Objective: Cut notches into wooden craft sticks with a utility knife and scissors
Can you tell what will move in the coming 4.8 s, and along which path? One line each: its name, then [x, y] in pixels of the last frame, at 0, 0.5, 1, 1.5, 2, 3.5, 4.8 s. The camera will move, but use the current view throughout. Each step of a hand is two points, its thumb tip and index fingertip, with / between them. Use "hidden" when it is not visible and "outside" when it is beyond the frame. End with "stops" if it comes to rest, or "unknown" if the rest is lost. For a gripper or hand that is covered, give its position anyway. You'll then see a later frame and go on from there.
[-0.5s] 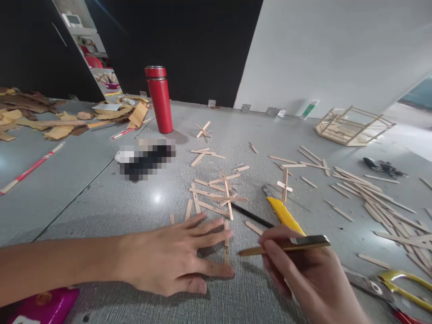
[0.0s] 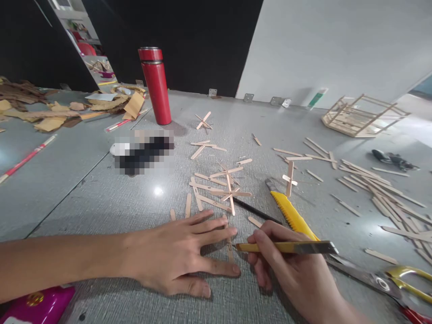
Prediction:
notched wooden craft stick: [229, 247] [229, 247] [229, 247] [229, 247] [233, 255] [228, 257] [227, 257]
slim yellow and metal utility knife: [285, 248] [291, 264] [287, 263] [278, 254] [276, 246] [273, 267] [254, 268]
left hand: [215, 303]/[242, 273] [212, 297]/[241, 273] [212, 293]/[239, 270] [210, 280]/[239, 270] [210, 289]/[237, 271] [201, 281]/[231, 280] [204, 284]/[231, 277]
right hand: [251, 232]/[255, 258] [248, 244]/[249, 263] [247, 232]/[250, 263] [237, 228]/[246, 260] [264, 253]/[245, 257] [256, 264]/[270, 287] [256, 261]/[261, 277]

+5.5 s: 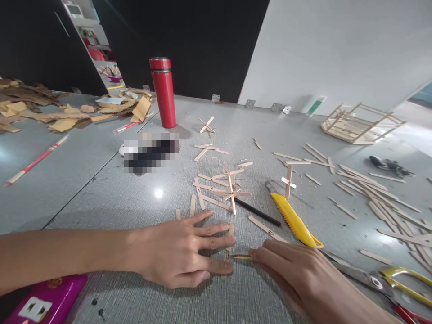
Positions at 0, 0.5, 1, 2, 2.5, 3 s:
notched wooden craft stick: [228, 252] [231, 246] [230, 243] stops
slim yellow and metal utility knife: [248, 258] [268, 254] [291, 250] stops
left hand: [206, 275]/[233, 272] [213, 287]/[239, 272] [213, 283]/[237, 270] [215, 279]/[238, 270] [215, 279]/[238, 270] [214, 272]/[237, 262]
right hand: [265, 263]/[261, 279] [259, 252]/[248, 240] [241, 253]/[233, 229] [237, 263]/[221, 234] [244, 254]/[234, 237] [247, 248]/[238, 248]

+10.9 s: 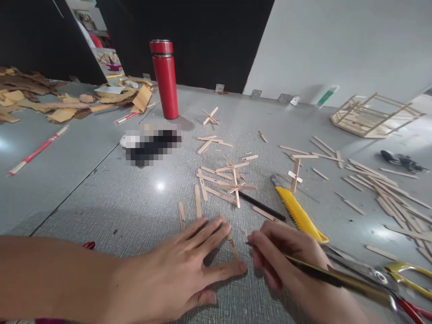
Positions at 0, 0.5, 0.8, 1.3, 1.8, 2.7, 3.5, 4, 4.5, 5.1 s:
slim yellow and metal utility knife: [317, 272] [289, 260] [288, 260] [285, 257] [285, 268] [292, 263] [289, 278] [292, 263] [290, 255] [290, 284]
left hand: [216, 297]/[246, 264] [224, 289]/[250, 255] [225, 287]/[247, 254] [224, 283]/[247, 251] [221, 280]/[245, 249] [220, 280]/[247, 252] [219, 282]/[245, 252] [218, 278]/[247, 252] stops
right hand: [250, 232]/[257, 259] [241, 225]/[254, 257] [241, 224]/[251, 255] [238, 224]/[249, 251] [241, 234]/[253, 261] [241, 231]/[259, 258] [240, 241]/[255, 262] [240, 231]/[260, 256] [238, 228]/[260, 254] [239, 244]/[252, 261]

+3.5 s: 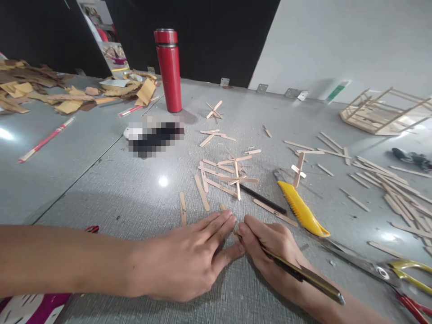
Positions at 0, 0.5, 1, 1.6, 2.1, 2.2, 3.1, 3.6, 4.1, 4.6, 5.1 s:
slim yellow and metal utility knife: [288, 266] [292, 252] [290, 244] [289, 273] [291, 249] [291, 249] [291, 255] [290, 252] [287, 256] [288, 253] [288, 251]
right hand: [240, 231]/[254, 250] [240, 221]/[259, 246] [239, 218]/[260, 243] [239, 233]/[251, 250] [241, 219]/[259, 244] [241, 220]/[260, 245] [242, 224]/[258, 245] [241, 226]/[260, 246] [240, 226]/[254, 244] [239, 222]/[256, 244] [239, 220]/[259, 242]

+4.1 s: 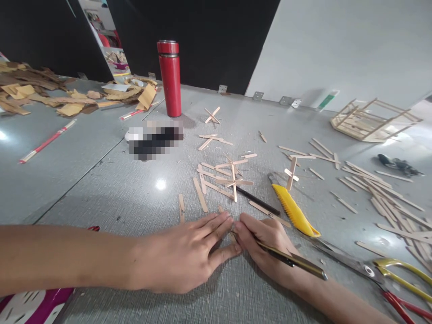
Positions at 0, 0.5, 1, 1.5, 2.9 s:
slim yellow and metal utility knife: [279, 255] [280, 251] [280, 250] [279, 245] [274, 230]
right hand: [236, 226]/[249, 244] [236, 223]/[251, 243] [236, 221]/[254, 242] [236, 220]/[251, 242] [236, 211]/[250, 240]

